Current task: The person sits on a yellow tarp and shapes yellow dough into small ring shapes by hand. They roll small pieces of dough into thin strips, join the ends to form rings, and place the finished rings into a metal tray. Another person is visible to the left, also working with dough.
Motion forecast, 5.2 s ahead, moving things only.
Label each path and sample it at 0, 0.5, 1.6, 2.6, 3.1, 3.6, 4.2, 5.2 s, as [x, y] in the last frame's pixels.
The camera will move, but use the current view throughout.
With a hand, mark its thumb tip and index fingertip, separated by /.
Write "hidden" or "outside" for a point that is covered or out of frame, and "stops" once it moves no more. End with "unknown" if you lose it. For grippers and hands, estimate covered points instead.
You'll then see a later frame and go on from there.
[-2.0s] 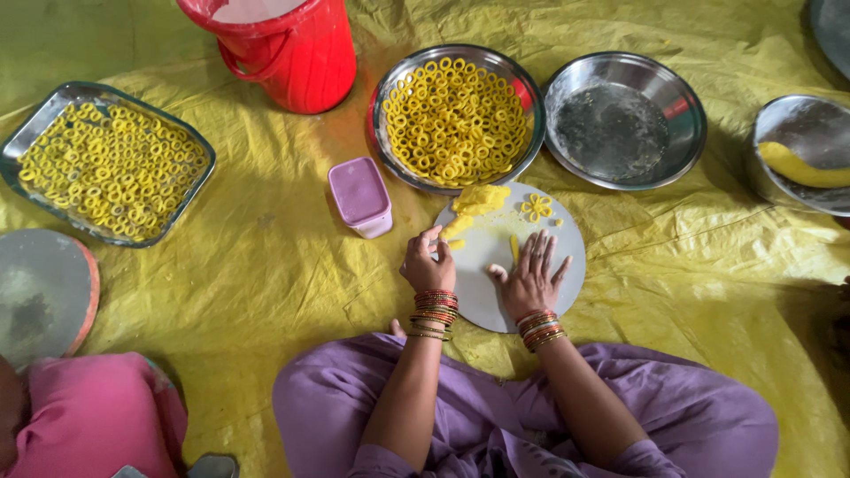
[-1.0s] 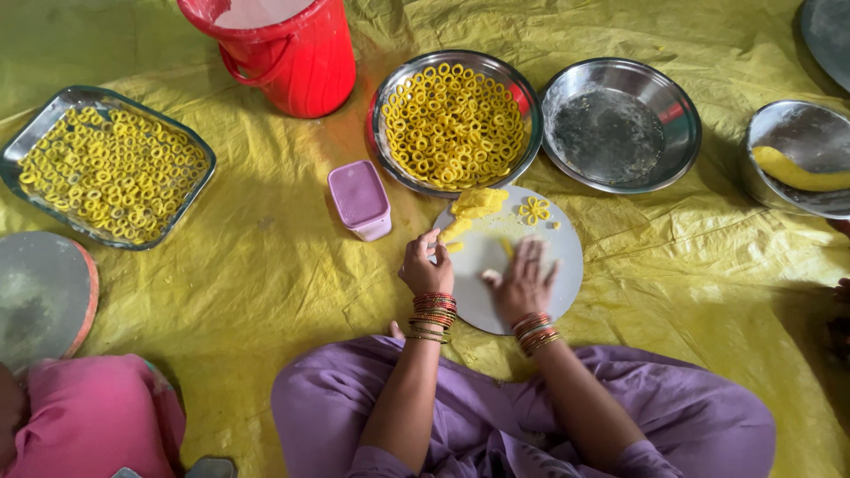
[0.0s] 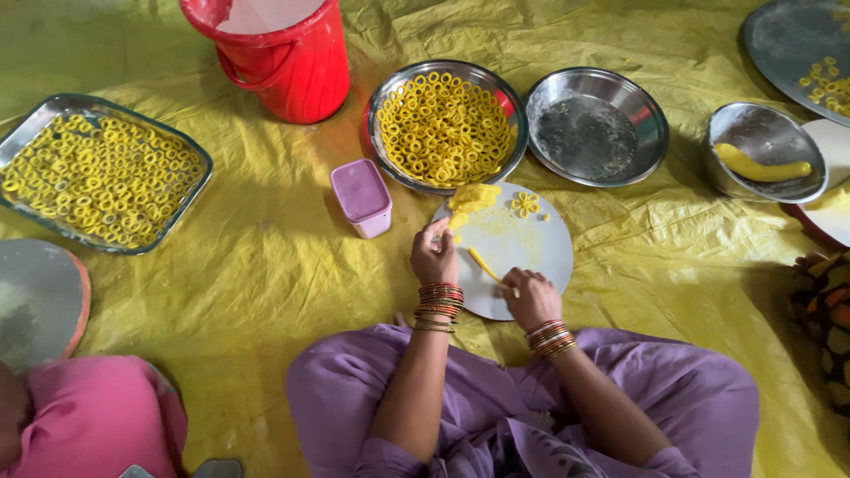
thin yellow dough strip: [489, 271] [515, 280] [450, 192] [437, 191] [395, 219] [395, 219] [411, 220] [426, 194]
short yellow dough piece: [456, 240] [456, 240] [456, 240] [456, 240] [456, 240] [438, 203] [446, 195] [446, 195]
left hand: [446, 228]/[444, 215] [448, 226]/[446, 203] [389, 171]/[387, 166] [375, 185]/[373, 181] [361, 193]/[360, 190] [357, 195]/[355, 191] [366, 190]/[366, 187] [361, 200]/[360, 197]
right hand: [505, 288]/[507, 284] [467, 319]/[493, 269] [412, 249]/[442, 211] [413, 219]/[447, 188] [393, 213]/[404, 193] [417, 194]/[423, 183] [424, 282]/[460, 247] [446, 213]/[488, 188]

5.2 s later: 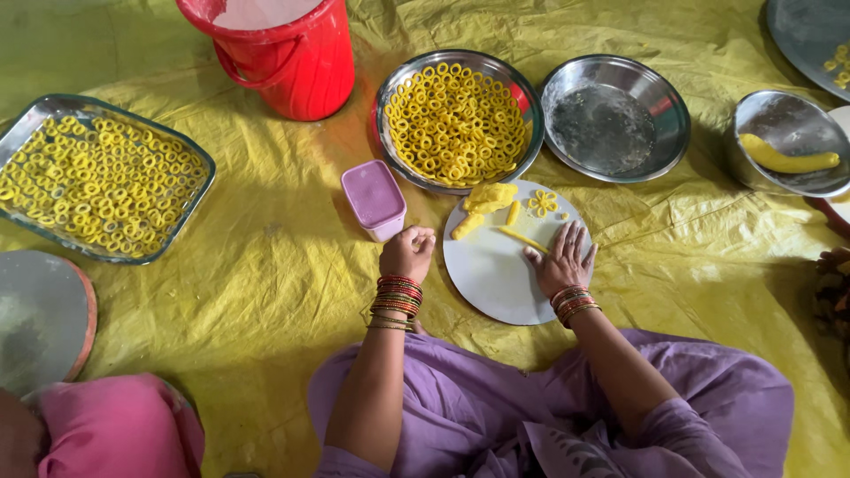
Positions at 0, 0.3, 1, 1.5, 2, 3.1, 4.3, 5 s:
thin yellow dough strip: [530, 242] [510, 272] [500, 298] [508, 290] [515, 297] [505, 292] [510, 282] [502, 299]
left hand: [432, 236]/[430, 231] [433, 231]/[431, 225] [421, 242]/[419, 238] [422, 246]/[420, 242] [423, 253]/[419, 249] [422, 248]/[419, 244] [426, 255]/[422, 252] [421, 255]/[417, 251]
right hand: [523, 245]/[569, 217] [503, 317]/[537, 279] [460, 328]/[492, 283] [471, 306]/[502, 265] [445, 281]/[481, 241] [443, 285]/[472, 244] [490, 272]/[528, 236] [454, 281]/[487, 238]

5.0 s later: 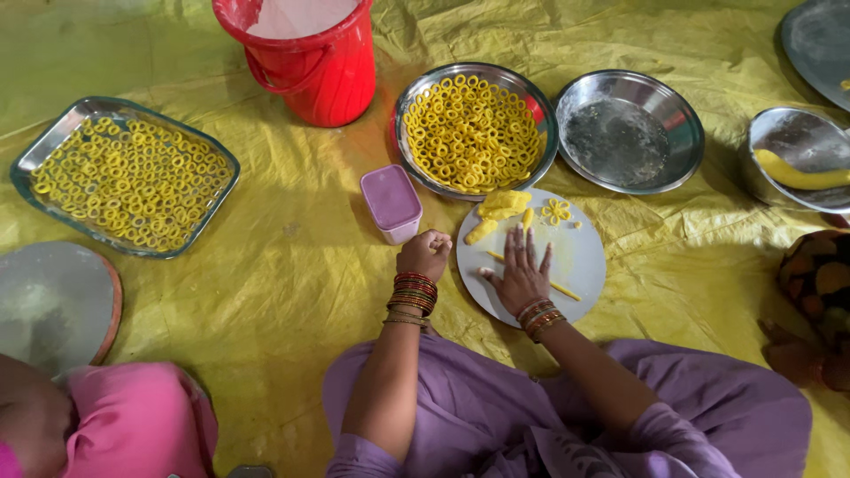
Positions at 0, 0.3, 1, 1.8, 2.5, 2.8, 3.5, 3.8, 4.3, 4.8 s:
thin yellow dough strip: [534, 276] [523, 291] [530, 282] [538, 266] [538, 278] [543, 266] [554, 269] [528, 295] [533, 313] [543, 296]
left hand: [449, 242]/[445, 239] [448, 238]/[444, 235] [450, 238]/[446, 235] [449, 244]/[446, 242] [452, 245]/[448, 243] [453, 245]/[448, 243] [454, 252]/[449, 249] [454, 250]/[450, 248] [449, 266]/[445, 262] [447, 269]/[443, 265]
right hand: [479, 269]/[513, 229] [451, 307]/[480, 261] [465, 288]/[490, 248] [499, 263]/[542, 233] [496, 296]/[531, 262] [513, 275]/[549, 244] [525, 274]/[566, 244] [509, 346]/[533, 302] [571, 351]/[576, 328] [590, 293]/[595, 279]

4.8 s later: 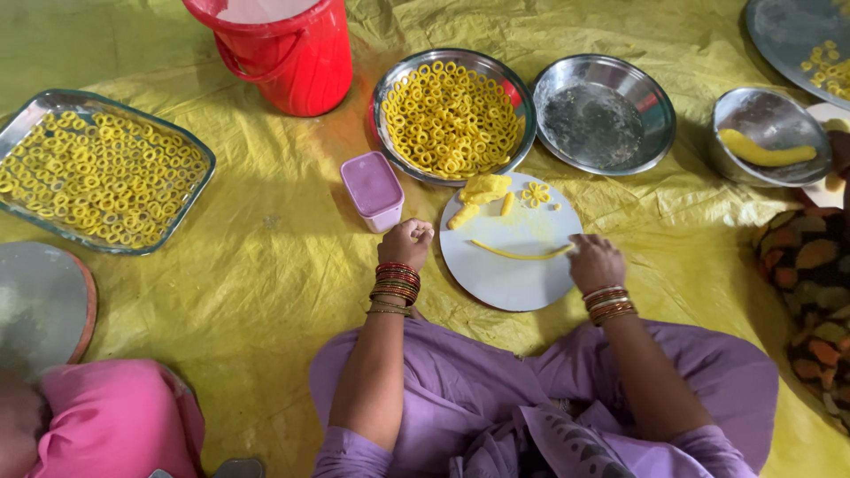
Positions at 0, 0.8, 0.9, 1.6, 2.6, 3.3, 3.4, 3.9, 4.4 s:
thin yellow dough strip: [523, 256] [519, 259] [528, 250] [524, 254] [515, 274] [518, 254] [523, 247] [559, 270] [601, 253]
left hand: [431, 230]/[427, 227] [432, 214]/[428, 212] [430, 217]/[426, 215] [430, 218]/[426, 217] [434, 217]/[431, 215] [445, 226]/[441, 224] [447, 232]/[443, 229] [522, 235]/[519, 225] [556, 238]/[562, 229]
right hand: [567, 250]/[571, 237] [449, 271]/[470, 229] [454, 250]/[480, 214] [446, 280]/[471, 237] [479, 306]/[505, 268] [491, 267]/[519, 230] [499, 252]/[528, 214] [574, 271]/[604, 234] [625, 282]/[644, 269]

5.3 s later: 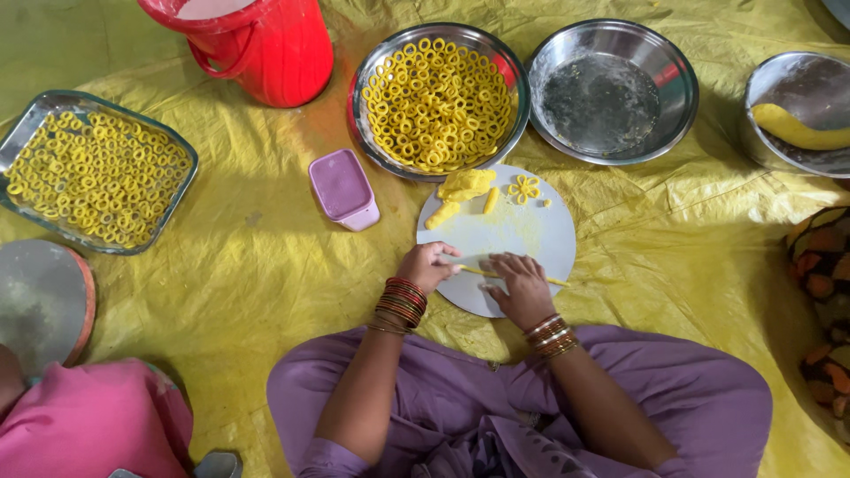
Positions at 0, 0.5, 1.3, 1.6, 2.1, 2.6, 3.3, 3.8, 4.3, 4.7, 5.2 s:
thin yellow dough strip: [497, 275] [479, 278] [481, 277] [502, 287] [511, 294] [520, 296] [534, 295] [544, 303] [528, 322] [515, 304] [495, 273]
small yellow dough ring: hidden hidden hidden [449, 262] [462, 270] [465, 279] [432, 77] hidden hidden hidden hidden
left hand: [463, 268]/[464, 255] [469, 262]/[467, 250] [462, 274]/[472, 251] [446, 262]/[447, 241] [465, 272]/[462, 252] [461, 267]/[468, 261] [434, 91]/[434, 54] [494, 266]/[488, 245] [498, 335]/[495, 331] [495, 289]/[494, 285] [485, 253]/[491, 247]
right hand: [487, 287]/[488, 263] [479, 289]/[476, 273] [482, 283]/[480, 274] [479, 285]/[481, 275] [488, 288]/[487, 277] [498, 287]/[497, 277] [535, 282]/[533, 273] [557, 276]/[555, 268] [554, 293]/[553, 285] [517, 315]/[516, 291] [502, 288]/[498, 270]

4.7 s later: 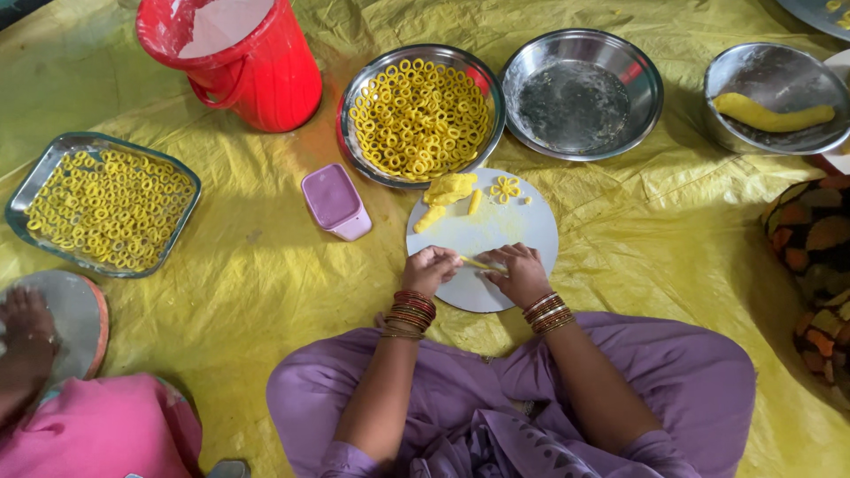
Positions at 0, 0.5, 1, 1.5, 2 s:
thin yellow dough strip: [478, 264] [461, 240] [470, 242] [470, 249] [466, 248]
left hand: [459, 252]/[459, 249] [450, 223]/[456, 219] [462, 246]/[466, 227] [452, 247]/[453, 225] [449, 234]/[443, 217]
right hand: [484, 277]/[482, 257] [470, 256]/[466, 241] stops

